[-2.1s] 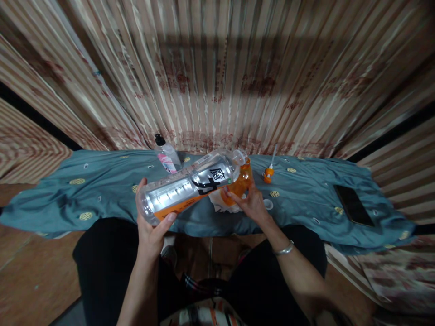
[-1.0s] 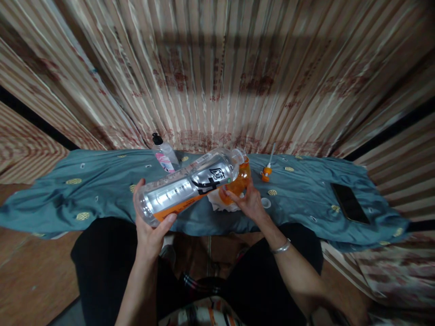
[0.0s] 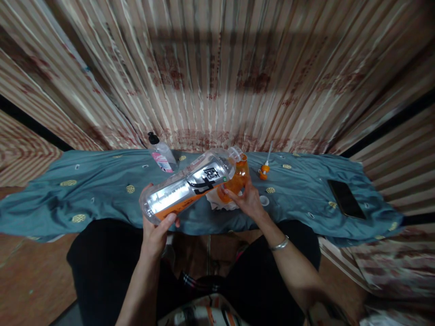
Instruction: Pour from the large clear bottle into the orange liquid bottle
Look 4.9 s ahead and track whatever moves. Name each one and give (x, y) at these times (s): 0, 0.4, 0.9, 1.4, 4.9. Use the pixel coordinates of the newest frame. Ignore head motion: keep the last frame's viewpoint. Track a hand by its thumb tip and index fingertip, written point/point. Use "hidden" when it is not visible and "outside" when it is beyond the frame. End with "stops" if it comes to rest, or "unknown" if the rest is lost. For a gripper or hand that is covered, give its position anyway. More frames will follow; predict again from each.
left hand: (171, 211)/(154, 184) (170, 207)/(165, 183) (166, 209)/(154, 184) (166, 212)/(152, 188) unknown

